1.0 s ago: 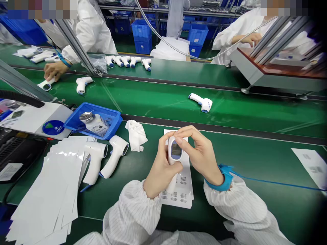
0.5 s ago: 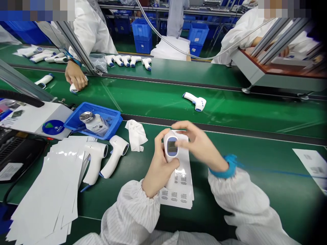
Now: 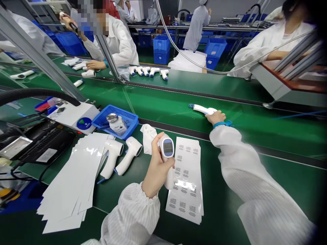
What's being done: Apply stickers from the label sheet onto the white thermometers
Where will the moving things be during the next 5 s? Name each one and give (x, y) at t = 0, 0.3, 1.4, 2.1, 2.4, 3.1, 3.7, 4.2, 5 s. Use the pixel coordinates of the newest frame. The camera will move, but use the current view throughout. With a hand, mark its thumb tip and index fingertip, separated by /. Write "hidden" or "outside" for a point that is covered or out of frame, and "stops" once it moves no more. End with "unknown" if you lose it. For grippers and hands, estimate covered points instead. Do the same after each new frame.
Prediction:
white infrared thermometer: (168, 155) (169, 153) (192, 152) (197, 152) (197, 152) (195, 152) (196, 152) (193, 146) (197, 93)
white infrared thermometer: (205, 110) (219, 146) (241, 163) stops
white infrared thermometer: hidden hidden hidden (269, 118) (269, 118) (269, 118) (269, 118) (269, 118) (225, 107)
left hand: (175, 159)/(164, 134) (180, 161)/(167, 137) (194, 158)/(185, 142) (194, 160)/(185, 142) (194, 160)/(185, 142) (188, 156)/(184, 142) (189, 155)/(185, 143) (182, 147)/(176, 135) (181, 147)/(177, 137)
right hand: (204, 114)/(214, 109) (227, 148)/(221, 139) (191, 156)/(195, 154) (191, 151)/(194, 150) (190, 152)/(193, 150) (190, 146)/(192, 142) (185, 149)/(186, 144) (184, 165)/(185, 147) (224, 115)/(226, 109)

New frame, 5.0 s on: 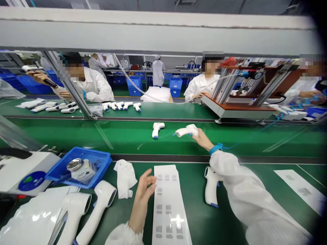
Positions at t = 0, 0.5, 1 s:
white infrared thermometer: (188, 131) (159, 209) (161, 197)
left hand: (155, 180)/(152, 169) (168, 194)/(154, 179) (169, 187)/(158, 173)
right hand: (189, 137)/(189, 131) (177, 176)/(176, 174) (174, 171)/(174, 174)

